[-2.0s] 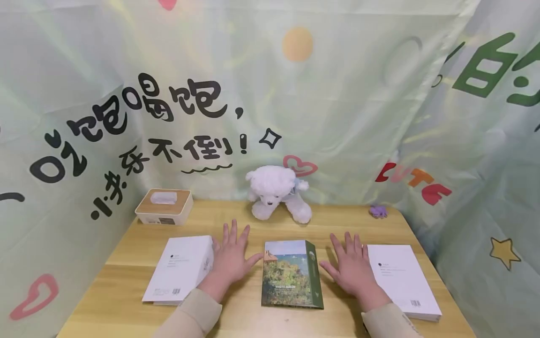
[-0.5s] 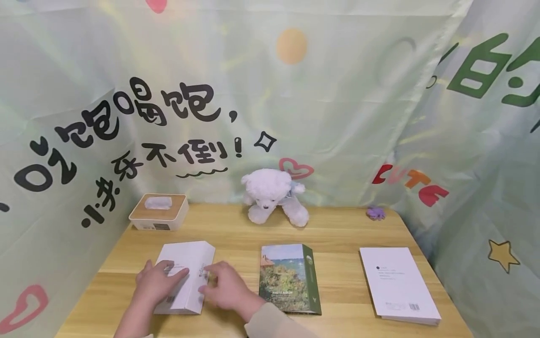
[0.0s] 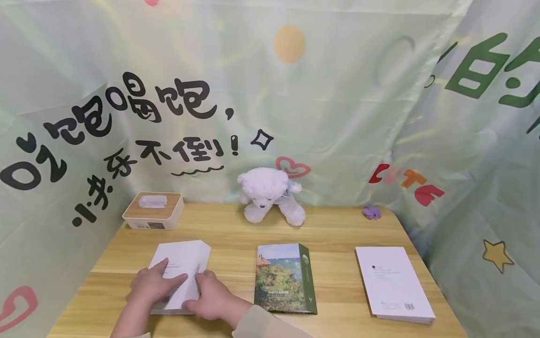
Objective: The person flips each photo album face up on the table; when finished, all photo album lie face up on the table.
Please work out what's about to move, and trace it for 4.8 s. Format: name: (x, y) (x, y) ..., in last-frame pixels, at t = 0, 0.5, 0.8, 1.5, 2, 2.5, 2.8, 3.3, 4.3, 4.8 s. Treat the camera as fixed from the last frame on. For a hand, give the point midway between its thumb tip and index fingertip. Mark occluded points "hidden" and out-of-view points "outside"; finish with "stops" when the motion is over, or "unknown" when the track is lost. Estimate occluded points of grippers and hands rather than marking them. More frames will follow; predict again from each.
white photo album: (178, 276) (179, 274) (180, 274) (185, 271) (188, 270) (187, 269) (186, 269) (182, 268) (184, 266) (179, 270)
left hand: (179, 268) (184, 268) (184, 267) (184, 263) (187, 263) (185, 264) (184, 261) (188, 259) (175, 261) (162, 267)
right hand: (193, 290) (198, 285) (198, 285) (190, 281) (186, 284) (192, 280) (194, 278) (190, 281) (199, 296) (197, 294)

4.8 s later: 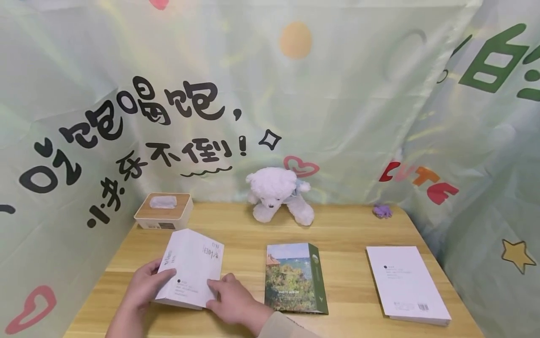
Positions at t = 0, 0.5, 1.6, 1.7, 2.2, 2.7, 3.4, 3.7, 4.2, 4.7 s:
white photo album: (191, 269) (186, 272) (179, 274) stops
green landscape-cover photo album: (295, 278) (295, 278) (295, 278) (295, 278) (295, 278) (295, 277) (300, 276) (303, 271) stops
left hand: (174, 266) (166, 272) (175, 261) (183, 257) (269, 276) (280, 285) (291, 286) (293, 286) (297, 289) (304, 266)
right hand: (209, 293) (210, 296) (283, 275) (301, 269) (329, 276) (323, 286) (326, 284) (324, 277) (318, 279) (327, 273)

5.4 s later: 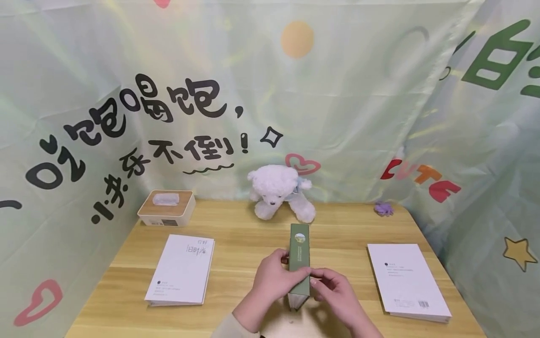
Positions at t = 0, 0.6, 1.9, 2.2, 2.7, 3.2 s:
green landscape-cover photo album: (299, 266) (292, 265) (288, 272) stops
left hand: (305, 263) (299, 264) (273, 276) (273, 276) (270, 276) (265, 275)
right hand: (314, 277) (307, 280) (304, 288) (303, 288) (304, 288) (310, 286)

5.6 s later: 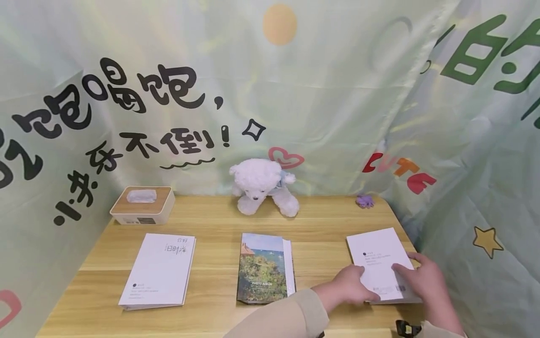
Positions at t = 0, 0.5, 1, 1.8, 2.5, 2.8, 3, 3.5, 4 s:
white photo album: (384, 266) (381, 263) (380, 261) (376, 261) (368, 259) (361, 258) (361, 260) (370, 260) (380, 264)
right hand: (409, 262) (405, 257) (400, 250) (404, 249) (386, 265) (382, 272) (383, 269) (398, 271) (407, 279)

